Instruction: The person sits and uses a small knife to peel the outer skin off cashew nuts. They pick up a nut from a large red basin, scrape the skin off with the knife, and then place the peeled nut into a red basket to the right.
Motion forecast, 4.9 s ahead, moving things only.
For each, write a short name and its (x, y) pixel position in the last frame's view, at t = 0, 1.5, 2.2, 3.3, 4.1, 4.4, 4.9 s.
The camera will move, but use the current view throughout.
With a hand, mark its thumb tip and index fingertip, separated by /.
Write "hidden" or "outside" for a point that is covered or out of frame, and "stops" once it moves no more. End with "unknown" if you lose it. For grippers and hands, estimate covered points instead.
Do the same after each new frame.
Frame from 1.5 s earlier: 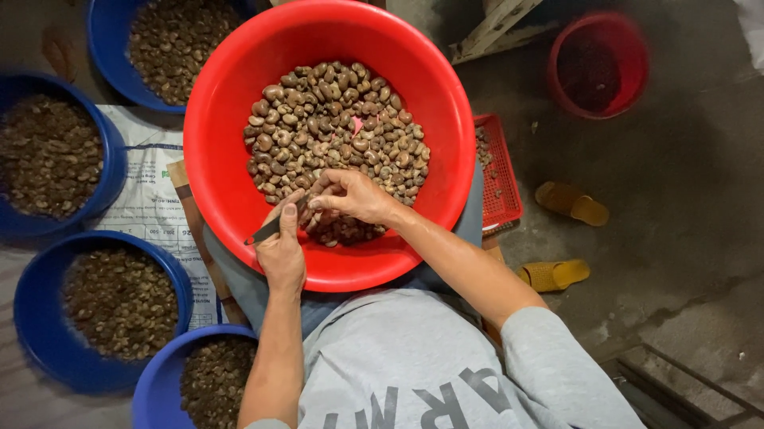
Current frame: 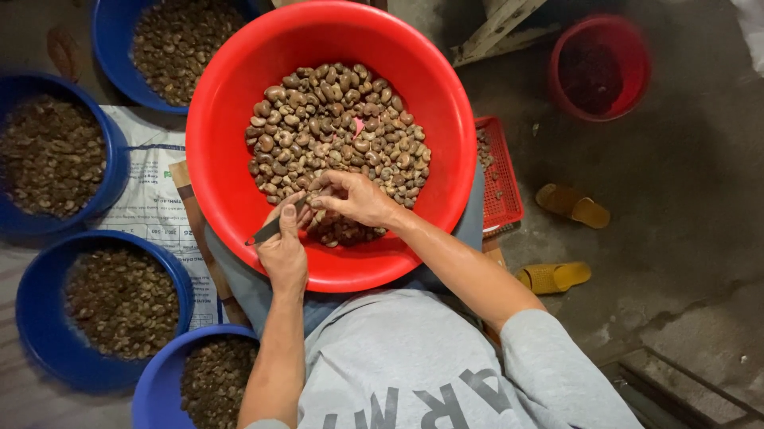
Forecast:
small dark knife: (270, 229) (277, 228) (275, 230) (278, 229) (287, 221) (287, 222) (279, 225)
left hand: (288, 206)/(298, 195) (300, 208)/(306, 198) (299, 209)/(307, 198) (297, 215)/(302, 204) (303, 206)/(313, 196) (306, 207)/(314, 199) (296, 205)/(304, 195)
right hand: (314, 205)/(311, 190) (316, 205)/(308, 192) (321, 207)/(309, 189) (506, 163)/(514, 156) (399, 144)/(395, 113) (390, 140)/(386, 126) (361, 175)/(365, 161)

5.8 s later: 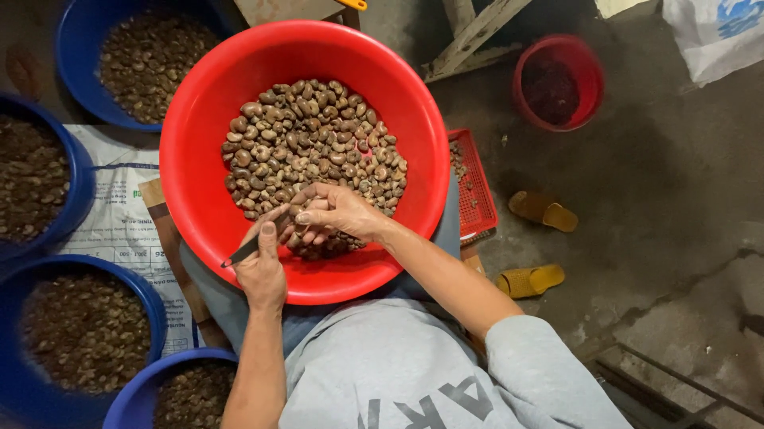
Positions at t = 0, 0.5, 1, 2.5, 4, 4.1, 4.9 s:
left hand: (269, 223)/(280, 210) (270, 225)/(278, 212) (270, 223)/(278, 209) (284, 219)/(290, 210) (277, 222)/(283, 209) stops
right hand: (303, 218)/(295, 201) (305, 221)/(298, 203) (306, 221)/(301, 210) (308, 220)/(298, 204) (425, 124)/(419, 110) (380, 131)/(372, 123) (332, 182)/(327, 172)

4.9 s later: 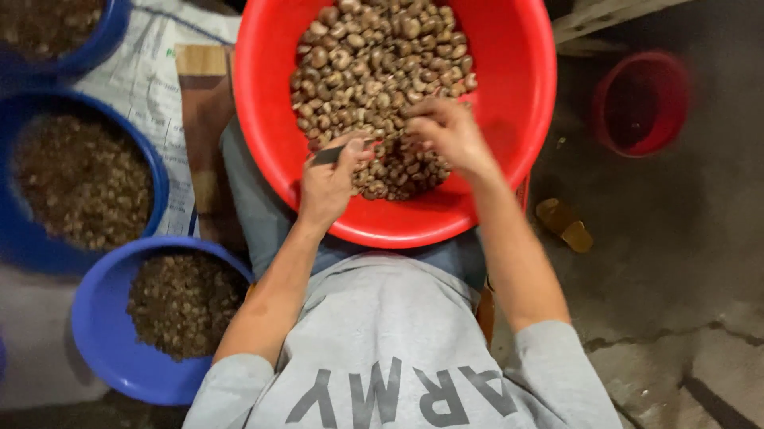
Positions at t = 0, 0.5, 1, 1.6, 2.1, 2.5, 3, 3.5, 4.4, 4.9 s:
cashew nut: (406, 120) (366, 143) (366, 140) (364, 143) (367, 138) (368, 134) (364, 143) (364, 141) hidden hidden
right hand: (413, 125)/(410, 112) (370, 150)/(370, 130) (370, 148)/(369, 131) (371, 150)/(369, 139) (373, 145)/(368, 138) (379, 141)/(372, 138) (372, 148)/(366, 148) (371, 148)/(371, 138) (529, 136)/(532, 130) (550, 173)/(543, 171)

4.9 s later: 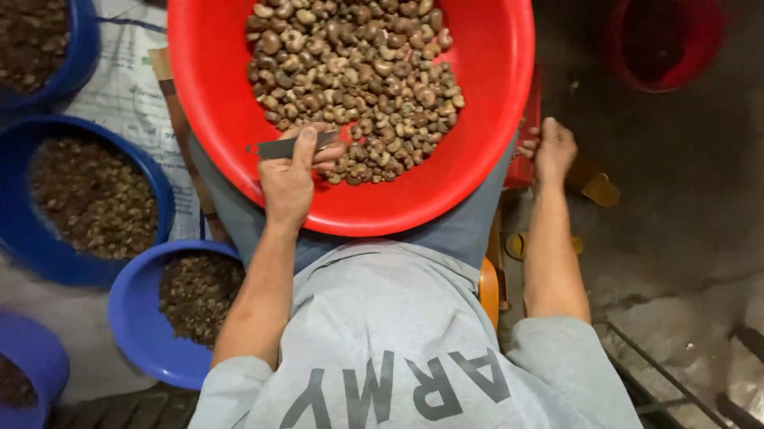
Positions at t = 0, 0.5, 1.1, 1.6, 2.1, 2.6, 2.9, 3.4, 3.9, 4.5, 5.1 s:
small dark knife: (286, 147) (287, 147) (289, 142) (287, 153) (285, 156) (281, 158) stops
right hand: (552, 120)/(546, 120) (409, 77)/(405, 53) (406, 76)/(403, 70) (346, 142)/(338, 133) (340, 142)/(335, 119) stops

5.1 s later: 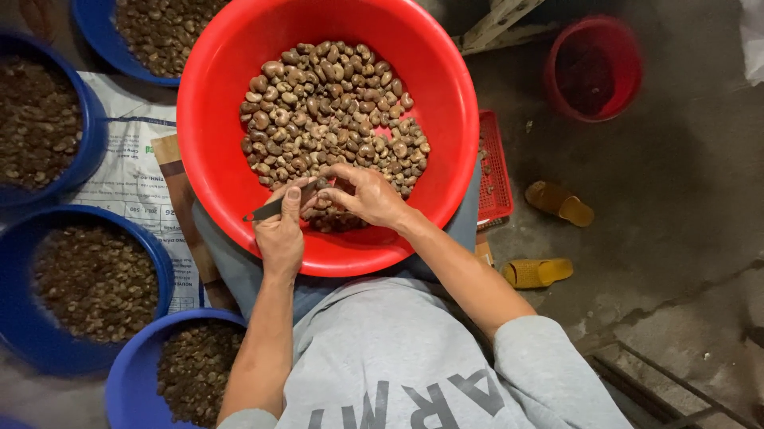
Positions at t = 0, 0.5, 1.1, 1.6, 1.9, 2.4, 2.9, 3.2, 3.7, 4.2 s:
cashew nut: (321, 185) (321, 185) (321, 184) (321, 185) (348, 160) hidden hidden hidden hidden hidden
right hand: (328, 193)/(322, 175) (325, 195)/(320, 179) (330, 186)/(320, 172) (329, 191)/(319, 177) (348, 168)/(344, 149) (505, 134)/(512, 129) (424, 121)/(419, 109) (362, 173)/(356, 159) (360, 175)/(360, 168) (314, 179)/(306, 162)

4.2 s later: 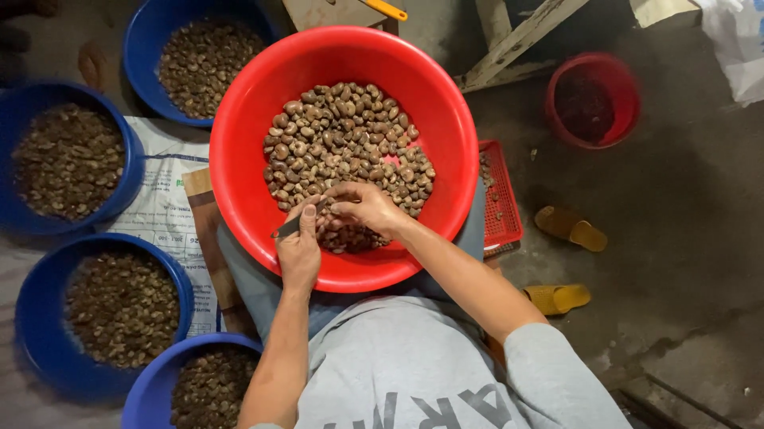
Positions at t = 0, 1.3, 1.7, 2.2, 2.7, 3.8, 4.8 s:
right hand: (335, 205)/(328, 191) (334, 205)/(324, 191) (335, 202)/(324, 190) (333, 203)/(324, 195) (330, 208)/(325, 195) (338, 204)/(323, 193) (507, 197)/(502, 199)

